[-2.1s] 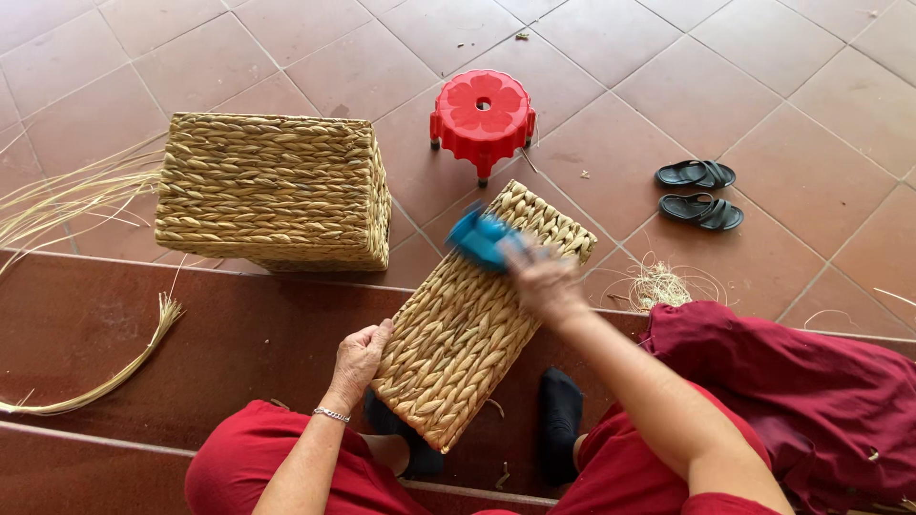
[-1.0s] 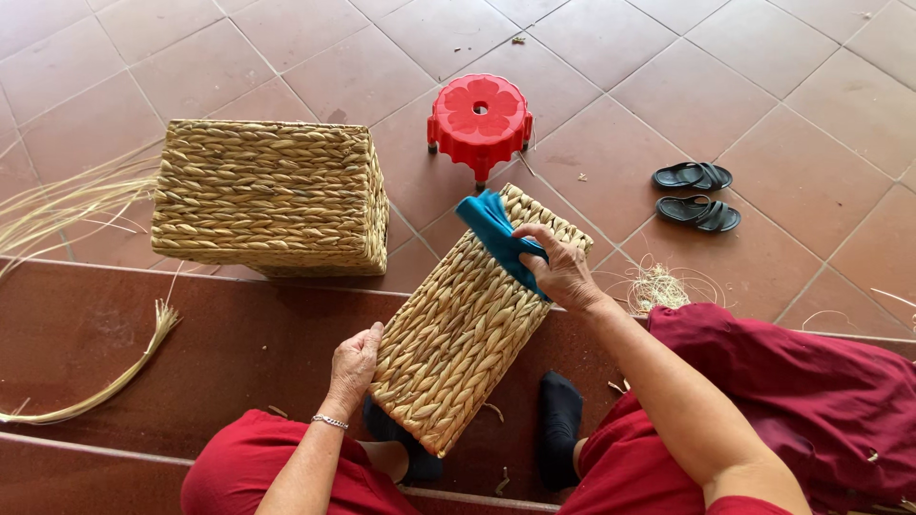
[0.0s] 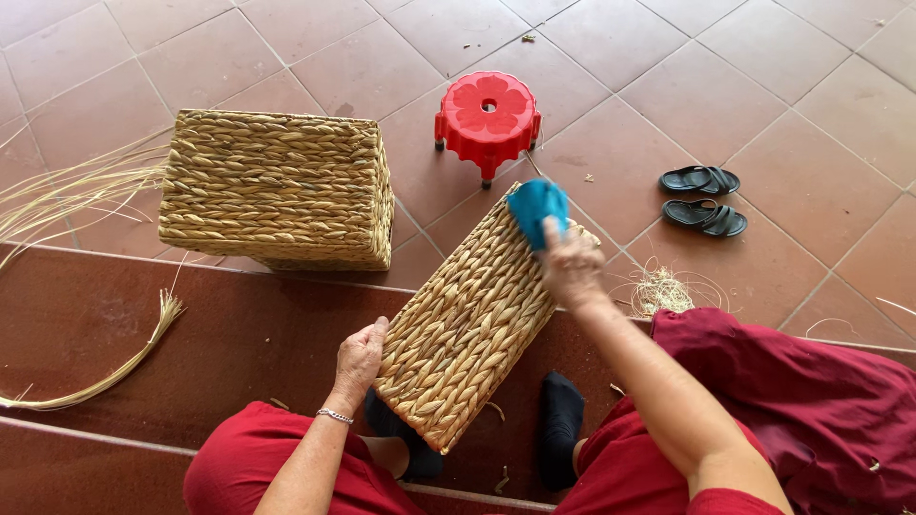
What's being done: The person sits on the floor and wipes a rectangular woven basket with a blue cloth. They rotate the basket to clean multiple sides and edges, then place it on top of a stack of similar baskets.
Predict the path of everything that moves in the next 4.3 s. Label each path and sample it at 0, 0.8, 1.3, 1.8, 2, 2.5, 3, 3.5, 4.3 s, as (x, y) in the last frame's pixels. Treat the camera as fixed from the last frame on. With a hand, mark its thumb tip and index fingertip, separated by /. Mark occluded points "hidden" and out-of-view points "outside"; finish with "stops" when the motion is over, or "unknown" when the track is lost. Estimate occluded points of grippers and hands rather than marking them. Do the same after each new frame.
blue cloth: (538, 212) (471, 258) (541, 215) (402, 368) (516, 230) (407, 372) (522, 237) (416, 355) (548, 227)
left hand: (384, 316)/(391, 335) (371, 309)/(388, 332) (377, 308)/(395, 331) (366, 304)/(394, 327) (387, 313)/(403, 323) (384, 316)/(394, 332) (386, 313)/(396, 333) stops
right hand: (540, 234)/(541, 215) (498, 284)/(483, 276) (542, 222)/(548, 196) (448, 377)/(418, 363) (543, 246)/(527, 230) (446, 391)/(422, 377) (527, 281)/(534, 225) (463, 357)/(433, 347) (554, 271)/(564, 216)

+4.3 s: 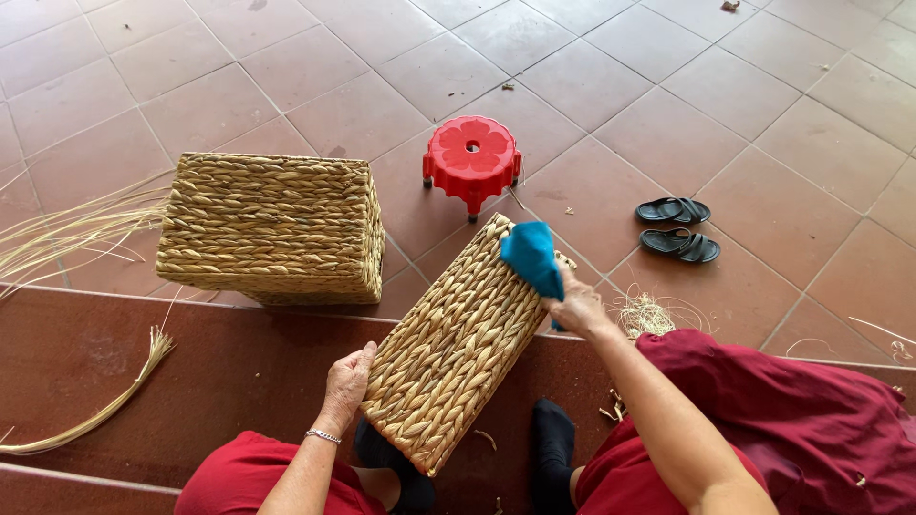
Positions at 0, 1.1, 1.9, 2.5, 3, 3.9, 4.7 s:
rectangular woven basket: (462, 343) (460, 345) (463, 337) (462, 339) (462, 339) (461, 346) (498, 304)
blue cloth: (532, 257) (448, 340) (417, 352) (461, 284) (519, 247) (430, 347) (585, 237)
left hand: (375, 340)/(386, 358) (374, 341)/(387, 356) (377, 344)/(387, 365) (373, 343)/(392, 366) (379, 346)/(396, 358) (418, 272)/(430, 296) (429, 269)/(419, 301)
right hand: (540, 299)/(547, 246) (482, 359)/(477, 332) (449, 362)/(444, 351) (486, 302)/(487, 287) (517, 259)/(532, 232) (471, 359)/(458, 336) (594, 252)/(595, 229)

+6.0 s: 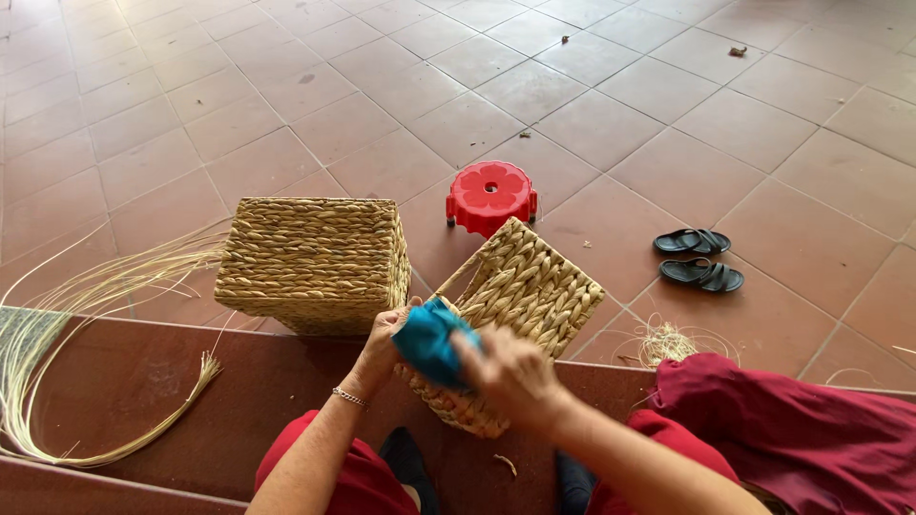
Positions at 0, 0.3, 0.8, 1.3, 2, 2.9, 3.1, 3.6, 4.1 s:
rectangular woven basket: (501, 326) (511, 344) (493, 324) (499, 319) (500, 318) (494, 325) (497, 329) (421, 379) (390, 402)
blue cloth: (434, 342) (554, 232) (475, 277) (410, 384) (420, 368) (468, 299) (568, 247) (521, 311) (517, 328)
left hand: (413, 302)/(430, 322) (437, 310)/(452, 339) (411, 297)/(428, 317) (405, 296)/(419, 316) (410, 290)/(415, 320) (417, 305)/(428, 325) (407, 312)/(426, 321) (368, 321)/(378, 319) (382, 298)/(378, 326)
right hand: (474, 355)/(462, 333) (552, 251)/(575, 230) (519, 297)/(520, 271) (454, 412)/(439, 381) (457, 397)/(445, 367) (517, 312)/(505, 287) (580, 267)/(594, 242) (538, 326)/(528, 308) (522, 332)/(533, 321)

